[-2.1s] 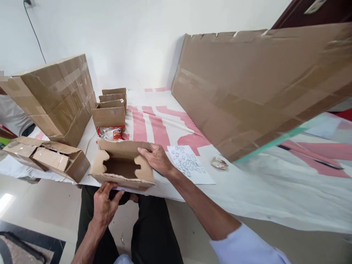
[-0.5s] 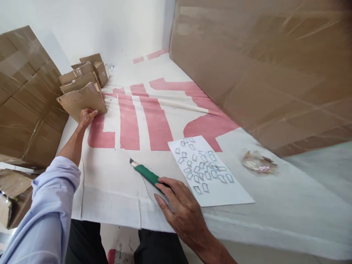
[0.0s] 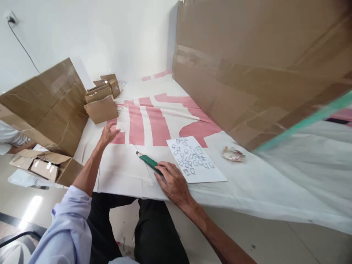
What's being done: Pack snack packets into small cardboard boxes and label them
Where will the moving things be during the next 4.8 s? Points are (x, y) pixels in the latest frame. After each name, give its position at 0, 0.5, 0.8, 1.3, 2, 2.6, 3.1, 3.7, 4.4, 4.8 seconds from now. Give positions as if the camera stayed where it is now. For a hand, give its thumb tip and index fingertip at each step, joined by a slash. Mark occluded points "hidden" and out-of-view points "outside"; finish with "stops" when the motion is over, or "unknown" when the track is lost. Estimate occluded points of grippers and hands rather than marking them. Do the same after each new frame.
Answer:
small taped cardboard box: (56, 169) (56, 169) (56, 169) (78, 176) (98, 181) (107, 188) (120, 191) (106, 197) (104, 185) (105, 185)
left hand: (118, 130)/(117, 125) (67, 187)/(65, 178) (43, 176)/(39, 171) (67, 178)/(63, 172) (83, 187)/(81, 174) (96, 202)/(91, 173) (98, 225)/(95, 179) (115, 235)/(102, 172) (117, 208)/(97, 170) (117, 208)/(98, 170)
right hand: (157, 172)/(152, 169) (156, 175)/(153, 171) (157, 176)/(154, 172) (158, 176)/(154, 172) (158, 177)/(154, 172) (133, 180)/(132, 172) (153, 176)/(152, 173) (121, 188)/(114, 184) (98, 191)/(100, 195) (99, 190)/(103, 198)

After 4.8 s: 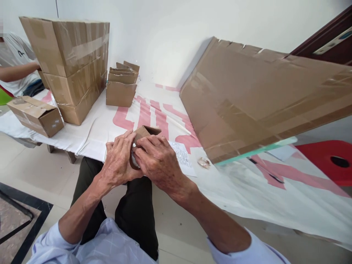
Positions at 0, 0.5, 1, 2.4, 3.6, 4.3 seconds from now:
left hand: (141, 167)/(138, 133) (140, 167)/(138, 135) (140, 167)/(138, 135) (142, 167)/(140, 136) (142, 169)/(140, 134) (134, 159)/(130, 125)
right hand: (138, 148)/(135, 156) (134, 148)/(133, 154) (136, 148)/(134, 153) (139, 147)/(136, 149) (157, 150)/(156, 154) (207, 154)/(206, 158)

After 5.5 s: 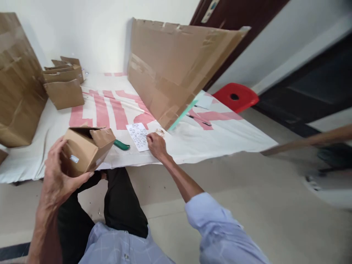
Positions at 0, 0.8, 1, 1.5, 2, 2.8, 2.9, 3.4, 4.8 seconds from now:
small taped cardboard box: (87, 150) (91, 147) (92, 148) (92, 148) (94, 149) (98, 147) stops
left hand: (91, 168)/(69, 138) (100, 169)/(78, 139) (100, 170)/(79, 140) (99, 170)/(81, 141) (98, 169)/(82, 141) (99, 168)/(89, 140) (100, 168)/(88, 141) (101, 168)/(89, 141) (93, 163)/(87, 141)
right hand: (148, 137)/(145, 139) (86, 154)/(87, 159) (86, 155)/(90, 161) (85, 155)/(89, 160) (87, 155)/(90, 160) (93, 155)/(94, 161) (92, 156)/(95, 162) (97, 156)/(93, 160) (96, 159)/(94, 165)

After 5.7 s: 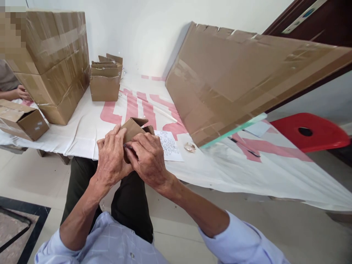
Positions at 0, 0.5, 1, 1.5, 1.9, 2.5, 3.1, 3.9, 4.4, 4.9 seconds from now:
small taped cardboard box: (136, 138) (137, 138) (138, 138) (137, 139) (137, 138) (137, 139) (116, 141) (105, 143) (110, 146) (112, 147)
left hand: (126, 152)/(126, 129) (130, 154)/(128, 129) (131, 155)/(129, 130) (133, 156)/(129, 131) (132, 158)/(128, 132) (129, 154)/(126, 131) (112, 160)/(98, 128) (91, 152)/(88, 139) (98, 157)/(87, 135) (97, 154)/(90, 139)
right hand: (128, 144)/(127, 150) (131, 145)/(126, 145) (131, 143)/(129, 148) (135, 141)/(131, 148) (133, 143)/(129, 149) (132, 150)/(129, 156) (149, 144)/(143, 140) (127, 149)/(123, 139) (128, 146)/(124, 141) (123, 150)/(120, 140)

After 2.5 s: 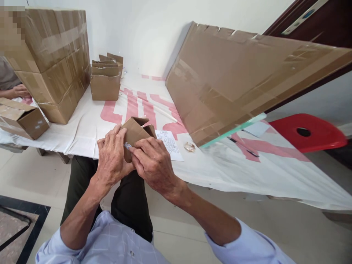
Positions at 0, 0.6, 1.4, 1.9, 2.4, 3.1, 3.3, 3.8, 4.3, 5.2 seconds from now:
small taped cardboard box: (137, 138) (117, 140) (106, 142) (111, 145) (113, 146) (117, 149) (119, 146) (120, 153) (121, 157) (123, 164)
left hand: (130, 153)/(127, 130) (113, 159)/(99, 127) (91, 151)/(88, 138) (99, 156)/(87, 134) (98, 153)/(91, 137) (102, 164)/(97, 139) (102, 163)/(97, 137) (103, 167)/(100, 141) (103, 171)/(102, 143) (103, 178)/(103, 155)
right hand: (133, 149)/(130, 155) (150, 143)/(144, 139) (128, 148)/(123, 138) (128, 145)/(125, 140) (124, 149)/(121, 139) (127, 147)/(121, 142) (137, 138)/(132, 127) (131, 142)/(129, 140) (106, 147)/(107, 148) (117, 161)/(114, 155)

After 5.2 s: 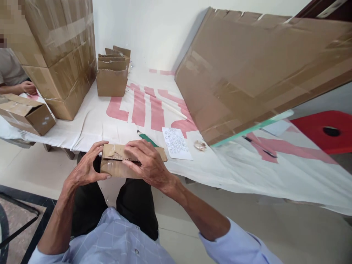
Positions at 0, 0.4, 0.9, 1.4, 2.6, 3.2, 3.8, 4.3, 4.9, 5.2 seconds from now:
small taped cardboard box: (131, 161) (131, 163) (132, 161) (133, 155) (134, 157) (145, 155) (118, 130) (122, 124) stops
left hand: (110, 175)/(111, 152) (108, 175)/(109, 153) (110, 172)/(111, 145) (117, 157)/(112, 140) (126, 140)/(121, 141) (131, 138)/(129, 139) (108, 118)/(99, 116) unknown
right hand: (125, 158)/(122, 152) (148, 162)/(147, 150) (147, 153)/(139, 153) (145, 139)/(139, 141) (149, 130)/(151, 135) (174, 124)/(167, 131) (203, 121)/(192, 129) (200, 148)/(190, 148) (215, 163)/(209, 159) (240, 165)/(226, 167)

